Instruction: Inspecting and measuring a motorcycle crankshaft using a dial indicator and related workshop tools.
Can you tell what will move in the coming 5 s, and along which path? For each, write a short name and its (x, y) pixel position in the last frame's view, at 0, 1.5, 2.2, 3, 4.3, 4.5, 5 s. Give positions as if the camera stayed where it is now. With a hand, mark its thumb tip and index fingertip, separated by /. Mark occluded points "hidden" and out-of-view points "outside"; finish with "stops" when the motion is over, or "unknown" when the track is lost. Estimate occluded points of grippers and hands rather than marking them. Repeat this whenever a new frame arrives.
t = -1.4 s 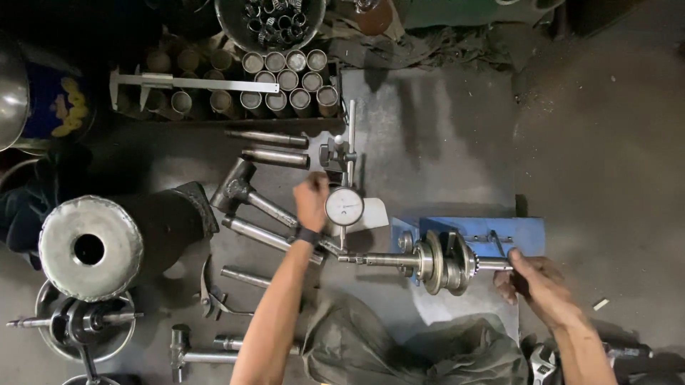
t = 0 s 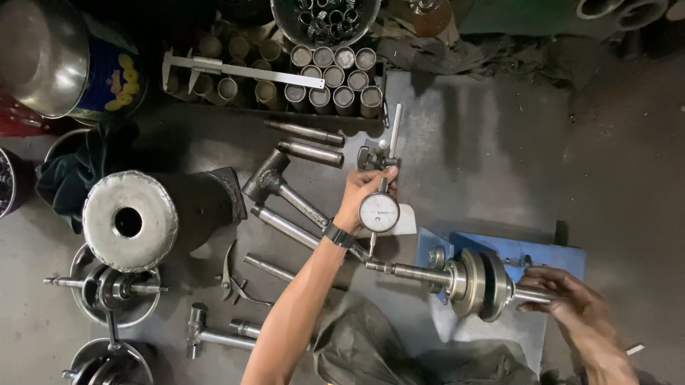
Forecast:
motorcycle crankshaft with connecting rod: (478, 284) (471, 281) (484, 284) (492, 287) stops
left hand: (392, 170)/(392, 186) (356, 177)/(367, 177) (377, 183)/(367, 131) (384, 179)/(372, 133) stops
right hand: (546, 297)/(533, 277) (552, 290)/(530, 271) (559, 278)/(536, 290) (566, 282)/(544, 288) (546, 301)/(546, 277) (565, 283)/(543, 268) (566, 280)/(540, 274)

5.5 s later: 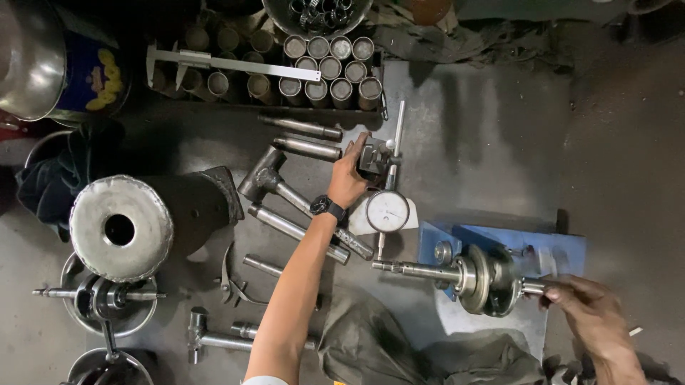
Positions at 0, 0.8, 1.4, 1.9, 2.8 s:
left hand: (378, 176)/(366, 131) (397, 272)/(387, 239) (454, 321)/(430, 255) (450, 321)/(432, 261) (438, 313)/(419, 262)
right hand: (550, 292)/(542, 285) (552, 297)/(546, 288) (551, 298)/(536, 298) (562, 292)/(535, 288) (558, 296)/(539, 273)

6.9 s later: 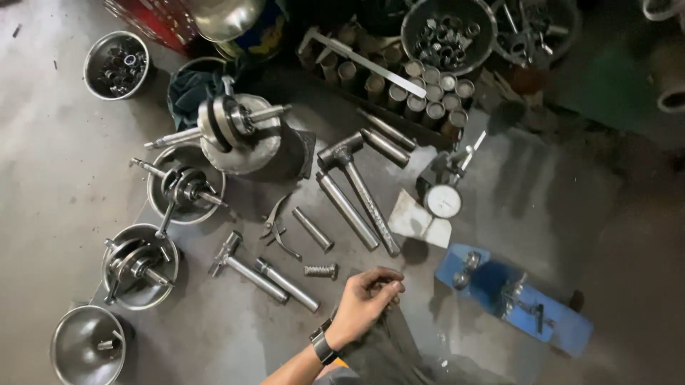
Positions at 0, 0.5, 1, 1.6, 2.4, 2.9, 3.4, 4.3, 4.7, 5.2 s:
motorcycle crankshaft with connecting rod: (226, 122) (226, 122) (226, 122) (226, 122) (237, 128) (235, 123) (221, 130) (527, 308) (486, 279) (474, 276)
short steel rod: (312, 229) (312, 229) (312, 229) (329, 217) (325, 220) (322, 222) (318, 230) stops
thick threaded steel bolt: (321, 272) (321, 272) (308, 263) (143, 152) (186, 105) (287, 232) (303, 239) stops
left hand: (396, 286)/(401, 280) (401, 297)/(405, 291) (307, 271)/(307, 259) (178, 161)/(169, 140) (194, 119)/(179, 96) (289, 236)/(280, 227) (157, 138)/(173, 129) (488, 272)/(495, 262) (459, 252)/(464, 246) (450, 252)/(454, 246)

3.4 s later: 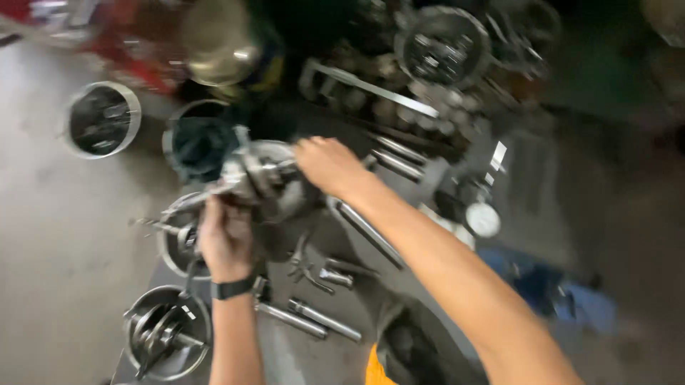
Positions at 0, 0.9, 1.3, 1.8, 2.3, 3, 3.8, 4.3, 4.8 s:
motorcycle crankshaft with connecting rod: (254, 176) (586, 329) (530, 298) (515, 295) (514, 299) (521, 308) (526, 309) stops
left hand: (210, 200)/(223, 188) (562, 305)/(564, 294) (513, 281)/(515, 273) (499, 278)/(499, 271) (498, 282)/(493, 271) (541, 297)/(509, 256) (546, 295)/(512, 254) (544, 297)/(511, 256) (539, 300)/(510, 255)
right hand: (309, 162)/(300, 152) outside (609, 324)/(613, 308) (589, 313)/(592, 297) (584, 323)/(581, 307) (579, 338)/(578, 326) (584, 335)/(579, 328) (593, 330)/(578, 331) (585, 341)/(582, 319)

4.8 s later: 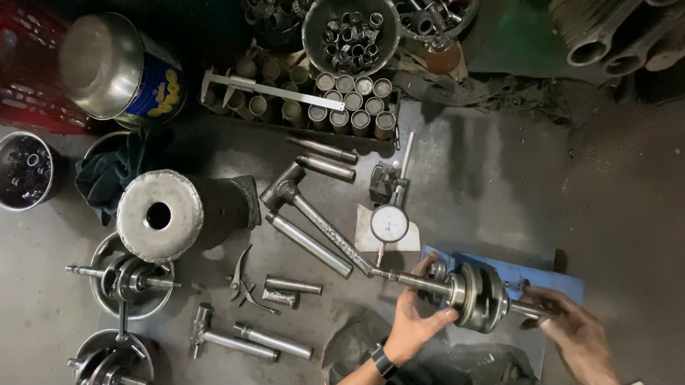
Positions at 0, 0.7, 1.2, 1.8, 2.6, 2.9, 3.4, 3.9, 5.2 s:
motorcycle crankshaft with connecting rod: (478, 297) (467, 287) (460, 282) (460, 294) (467, 289) (471, 292) (476, 294) (479, 296) (481, 298)
dial indicator on magnetic stand: (390, 209) (382, 199) (363, 194) (390, 198) stops
left hand: (452, 313)/(430, 257) (376, 191)/(370, 156) (354, 183)/(355, 175) (398, 271)/(386, 243) (432, 282)/(436, 274) (388, 264)/(384, 230) (376, 192)/(380, 149) (382, 188)/(378, 149) (383, 187)/(380, 149)
right hand: (537, 326)/(537, 299) (543, 298)/(530, 279) (542, 290)/(509, 292) (538, 300)/(520, 310) (524, 303)/(517, 306) (530, 311)/(525, 304) (528, 316)/(531, 289) (538, 309)/(532, 305) (538, 308)/(534, 304)

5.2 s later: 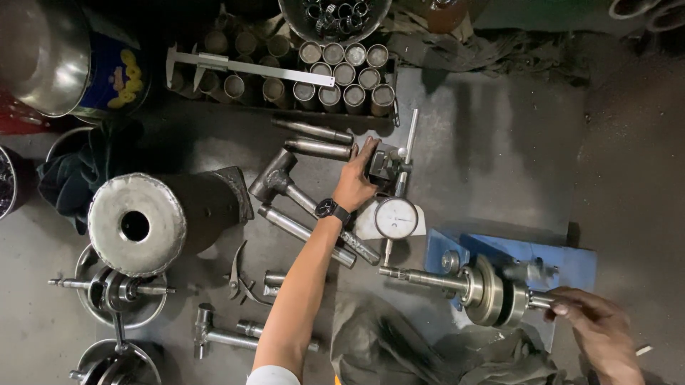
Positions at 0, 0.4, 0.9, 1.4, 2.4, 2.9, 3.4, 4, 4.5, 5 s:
motorcycle crankshaft with connecting rod: (496, 292) (494, 293) (496, 293) (490, 296) outside outside outside (501, 338) (488, 320) (487, 314)
dial indicator on magnetic stand: (396, 200) (399, 202) (396, 228) stops
left hand: (384, 181)/(377, 139) (385, 184)/(379, 140) (381, 202)/(365, 153) (431, 308)/(426, 287) outside/(663, 371) (509, 280)/(520, 255) outside (438, 331)/(440, 315) (429, 316)/(431, 302) (466, 350)/(433, 279)
right hand: (558, 303)/(552, 296) (568, 302)/(549, 286) (557, 312)/(558, 295) (571, 302)/(553, 287) outside outside outside (558, 365)/(557, 337) (539, 344)/(540, 318) (563, 320)/(556, 332)

